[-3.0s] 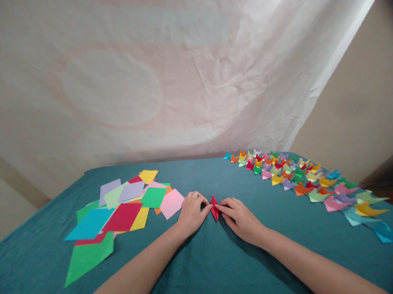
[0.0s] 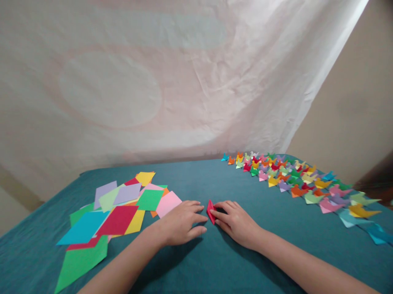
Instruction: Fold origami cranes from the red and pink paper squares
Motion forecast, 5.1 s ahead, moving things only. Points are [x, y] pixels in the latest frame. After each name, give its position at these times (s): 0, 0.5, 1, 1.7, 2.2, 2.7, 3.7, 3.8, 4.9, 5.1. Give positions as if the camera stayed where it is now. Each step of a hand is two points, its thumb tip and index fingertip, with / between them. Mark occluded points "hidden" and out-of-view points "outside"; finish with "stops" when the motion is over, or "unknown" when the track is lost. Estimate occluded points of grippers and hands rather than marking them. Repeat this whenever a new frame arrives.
left hand: [207, 230]/[211, 222] [212, 229]/[215, 213] [210, 222]/[215, 212] [209, 215]/[216, 207] [212, 215]/[213, 201] [213, 210]/[208, 205] [210, 211]/[210, 213] [210, 213]/[211, 214] [211, 218]/[212, 214] [211, 211]/[211, 215]
right hand: [217, 222]/[209, 214] [217, 221]/[210, 214] [215, 229]/[211, 220] [215, 232]/[210, 219] [218, 241]/[211, 228] [219, 233]/[211, 225] [219, 221]/[212, 217] [218, 218]/[213, 215] [217, 212]/[215, 215] [217, 211]/[215, 214]

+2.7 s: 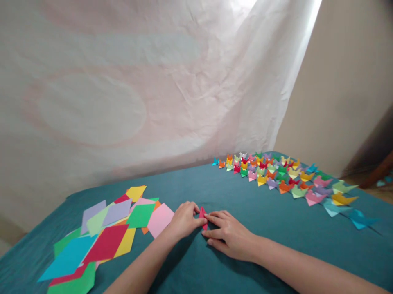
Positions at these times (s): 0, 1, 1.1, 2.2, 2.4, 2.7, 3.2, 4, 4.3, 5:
left hand: [204, 219]/[199, 214] [200, 221]/[201, 223] [200, 223]/[202, 223] [202, 228]/[202, 224] [201, 221]/[202, 225] [202, 218]/[201, 222] [202, 219]/[200, 219] [202, 220]/[203, 220] [203, 224]/[206, 224] [198, 227]/[205, 223]
right hand: [210, 243]/[201, 236] [209, 231]/[203, 226] [208, 227]/[204, 225] [207, 221]/[206, 224] [207, 219]/[206, 223] [206, 216]/[207, 221] [206, 215]/[208, 219] [206, 216]/[208, 218] [206, 216]/[208, 218] [213, 222]/[203, 224]

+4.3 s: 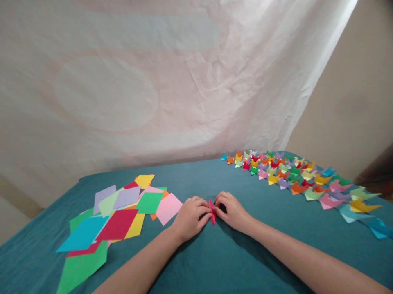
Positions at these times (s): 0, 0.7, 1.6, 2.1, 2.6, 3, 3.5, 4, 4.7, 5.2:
left hand: [212, 216]/[215, 216] [207, 218]/[214, 215] [209, 220]/[211, 219] [208, 221]/[211, 219] [206, 220]/[209, 218] [205, 221]/[209, 219] [209, 214]/[210, 209] [209, 213]/[208, 209] [209, 209]/[209, 211] [212, 212]/[209, 195]
right hand: [215, 208]/[217, 210] [222, 215]/[212, 216] [217, 220]/[217, 220] [218, 219]/[212, 215] [218, 219]/[212, 217] [219, 218]/[213, 218] [220, 216]/[212, 217] [219, 211]/[215, 209] [216, 208]/[215, 212] [218, 213]/[216, 212]

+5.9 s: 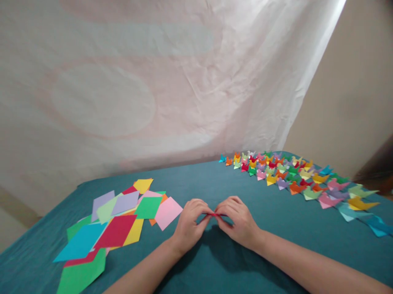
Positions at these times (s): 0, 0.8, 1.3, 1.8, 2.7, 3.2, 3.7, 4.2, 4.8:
left hand: [212, 216]/[214, 216] [212, 219]/[213, 218] [211, 221]/[212, 221] [211, 214]/[211, 219] [209, 223]/[218, 218] [212, 223]/[218, 219] [213, 224]/[218, 220] [213, 224]/[218, 219] [211, 228]/[215, 222]
right hand: [219, 217]/[217, 217] [217, 217]/[217, 219] [217, 218]/[216, 220] [216, 214]/[217, 218] [216, 214]/[217, 215] [217, 214]/[217, 214] [216, 215]/[218, 215] [216, 214]/[216, 211] [217, 214]/[218, 209]

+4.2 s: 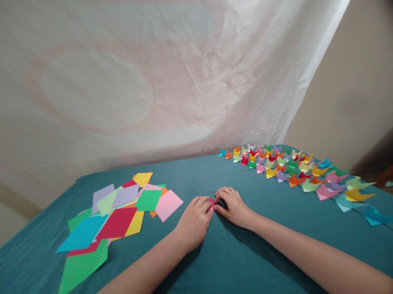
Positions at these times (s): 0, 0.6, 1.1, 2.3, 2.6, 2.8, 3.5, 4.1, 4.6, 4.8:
left hand: [212, 215]/[217, 211] [210, 219]/[215, 213] [209, 215]/[214, 217] [208, 209]/[211, 210] [208, 210]/[211, 211] [208, 211]/[211, 211] [208, 208]/[210, 209] stops

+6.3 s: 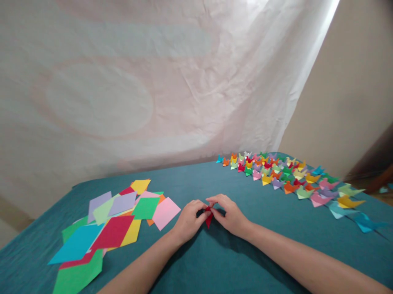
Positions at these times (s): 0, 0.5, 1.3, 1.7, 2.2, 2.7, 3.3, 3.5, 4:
left hand: [210, 212]/[211, 215] [213, 210]/[215, 213] [212, 210]/[216, 212] [212, 210]/[215, 212] [211, 209]/[215, 210] [211, 208]/[214, 210] [212, 207]/[213, 209] [211, 206]/[212, 208] [211, 207]/[212, 204]
right hand: [214, 209]/[207, 202] [218, 207]/[211, 200] [217, 208]/[214, 208] stops

